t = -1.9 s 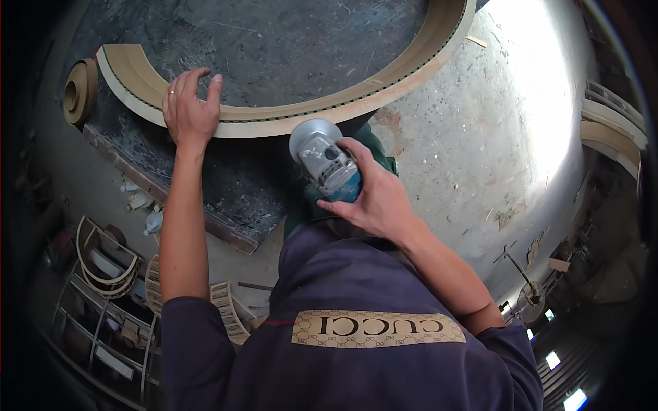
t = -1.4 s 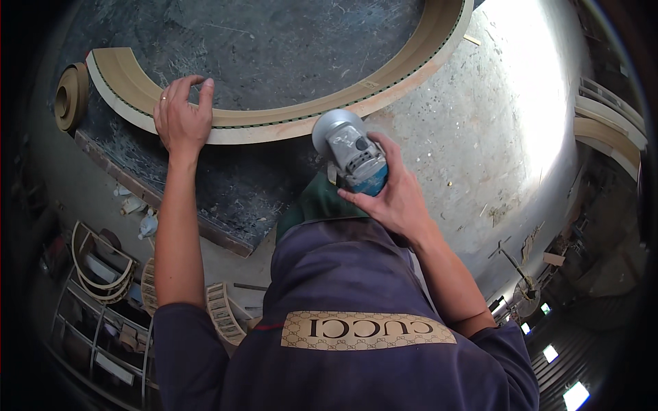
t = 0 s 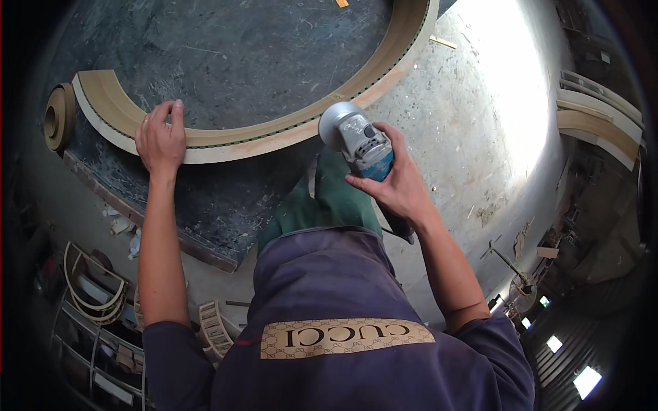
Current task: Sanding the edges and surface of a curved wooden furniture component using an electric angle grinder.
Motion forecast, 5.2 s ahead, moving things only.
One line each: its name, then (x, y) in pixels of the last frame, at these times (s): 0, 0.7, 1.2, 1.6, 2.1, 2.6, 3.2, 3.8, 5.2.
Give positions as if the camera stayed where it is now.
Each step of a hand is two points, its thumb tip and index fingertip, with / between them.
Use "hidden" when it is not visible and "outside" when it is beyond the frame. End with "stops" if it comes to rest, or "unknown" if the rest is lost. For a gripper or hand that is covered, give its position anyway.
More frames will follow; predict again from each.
blue and silver angle grinder: (366, 149) (325, 172) (419, 132) (334, 168) (423, 122) (391, 128) (452, 100) (470, 159) (414, 150)
large semicircular wooden component: (288, 132) (290, 129) (298, 125) (299, 124) (304, 123) (304, 127) (309, 120) (331, 114) (312, 123)
left hand: (178, 103)/(174, 105) (178, 102)/(172, 106) (178, 102)/(172, 108) (177, 104)/(170, 109) (177, 107)/(170, 116) (174, 109)/(167, 118) (178, 109)/(170, 109) (376, 130)/(357, 86) (235, 124)/(220, 110)
right hand: (350, 180)/(378, 124) (329, 203)/(345, 142) (396, 146)/(426, 109) (339, 203)/(347, 142) (401, 143)/(427, 101) (388, 161)/(397, 106) (438, 104)/(459, 76) (456, 164)/(475, 140) (397, 178)/(422, 122)

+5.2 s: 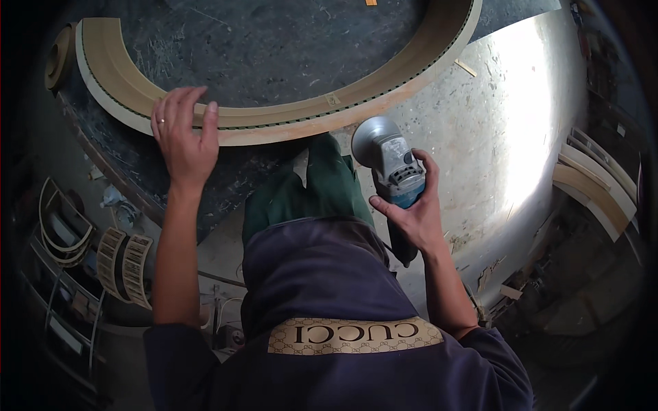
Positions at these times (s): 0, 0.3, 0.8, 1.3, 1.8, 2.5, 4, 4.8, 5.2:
blue and silver angle grinder: (398, 177) (334, 180) (372, 166) (363, 167) (409, 150) (344, 168) (302, 177) (318, 175) (343, 160)
left hand: (217, 106)/(205, 87) (218, 82)/(210, 71) (217, 83)/(210, 75) (218, 83)/(212, 77) (214, 83)/(209, 80) (215, 83)/(209, 81) (197, 78)/(216, 77) stops
right hand: (372, 202)/(415, 150) (318, 217)/(354, 154) (350, 196)/(393, 142) (342, 201)/(385, 146) (383, 175)/(423, 129) (335, 204)/(369, 146) (289, 214)/(325, 156) (299, 211)/(340, 155) (322, 197)/(362, 143)

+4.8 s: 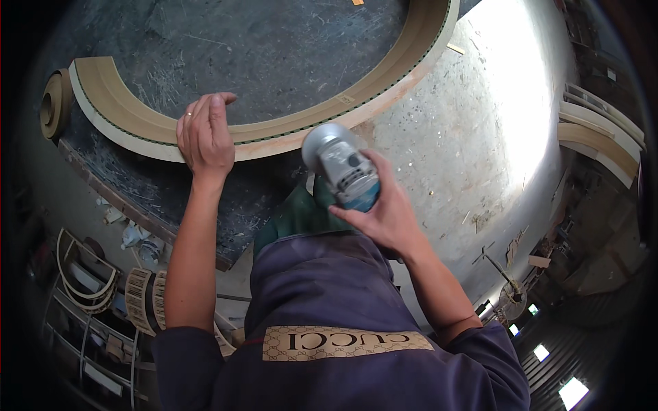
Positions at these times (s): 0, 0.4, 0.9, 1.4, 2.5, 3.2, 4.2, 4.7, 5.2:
blue and silver angle grinder: (349, 173) (368, 154) (458, 116) (473, 127) (491, 121) (477, 119) (463, 176) (464, 192) (448, 197)
large semicircular wooden component: (314, 123) (321, 121) (349, 110) (349, 110) (349, 110) (349, 110) (319, 117) (306, 108) (248, 118)
left hand: (217, 97)/(232, 98) (215, 98)/(227, 99) (242, 110)/(237, 88) (314, 153)/(290, 122) (193, 140)/(160, 136) (294, 152)/(257, 133) (224, 114)/(190, 141) (185, 114)/(150, 124) (130, 95)/(105, 97)
right hand: (336, 210)/(366, 150) (356, 193)/(383, 135) (443, 116)/(466, 93) (460, 137)/(475, 105) (481, 129)/(493, 101) (468, 128)/(480, 100) (452, 179)/(477, 155) (451, 197)/(477, 175) (435, 207)/(462, 173)

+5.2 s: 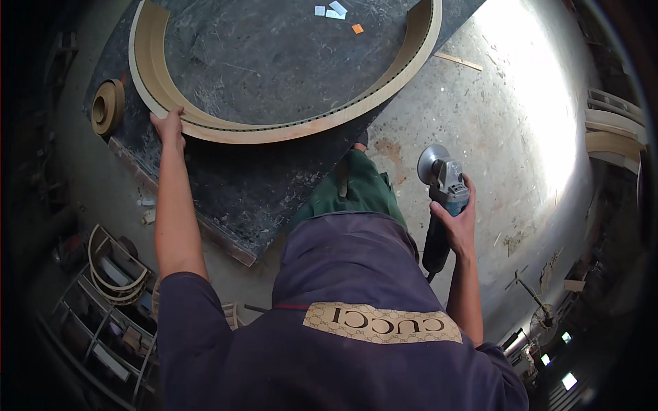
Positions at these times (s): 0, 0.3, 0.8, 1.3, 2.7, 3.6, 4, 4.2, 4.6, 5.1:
blue and silver angle grinder: (447, 195) (424, 188) (416, 179) (350, 160) (360, 147) (400, 133) (337, 157) (363, 145) (415, 134) (327, 158)
left hand: (180, 106)/(158, 105) (292, 141)/(277, 109) (338, 162)/(329, 123) (219, 87)/(212, 84) (220, 90)/(211, 96) (222, 89)/(213, 97) stops
right hand: (433, 203)/(462, 173) (404, 201)/(438, 167) (394, 195)/(430, 160) (340, 191)/(365, 139) (356, 178)/(374, 128) (385, 154)/(413, 117) (337, 188)/(355, 136) (356, 175)/(379, 127) (395, 149)/(426, 117) (326, 191)/(339, 138)

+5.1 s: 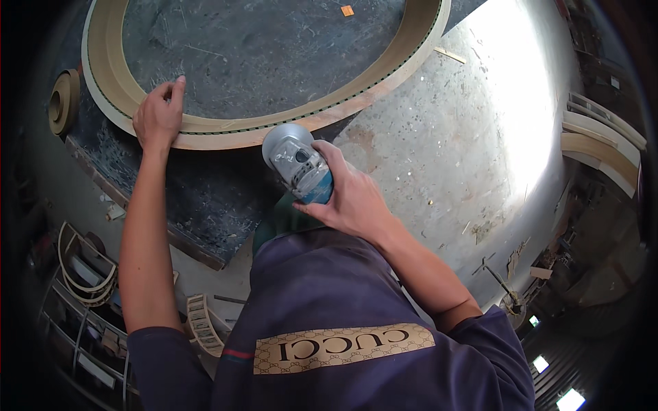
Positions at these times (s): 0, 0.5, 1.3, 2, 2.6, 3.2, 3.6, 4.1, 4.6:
blue and silver angle grinder: (302, 169) (387, 138) (387, 130) (323, 159) (377, 136) (342, 153) (393, 141) (313, 160) (328, 153)
right hand: (301, 207)/(318, 144) (367, 166)/(398, 120) (373, 162)/(402, 114) (322, 197)/(345, 139) (365, 166)/(395, 119) (336, 189)/(361, 133) (374, 166)/(405, 122) (309, 198)/(332, 139) (321, 189)/(346, 132)

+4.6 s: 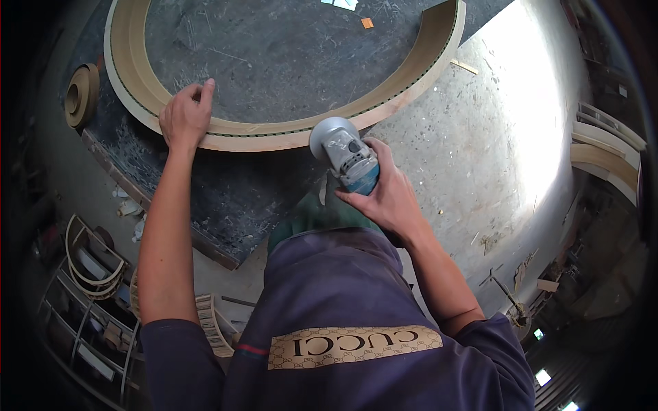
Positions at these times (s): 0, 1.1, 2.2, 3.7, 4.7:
blue and silver angle grinder: (350, 159) (342, 161) (476, 151) (460, 178) (376, 185)
large semicircular wooden component: (268, 136) (269, 136) (257, 138) (257, 138) (240, 141)
left hand: (210, 81)/(201, 97) (207, 83)/(196, 95) (320, 158)/(306, 126) (274, 126)/(248, 96) (233, 103)/(223, 96)
right hand: (342, 194)/(367, 140) (340, 198)/(360, 144) (462, 160)/(481, 135) (444, 194)/(468, 163) (367, 223)/(392, 161)

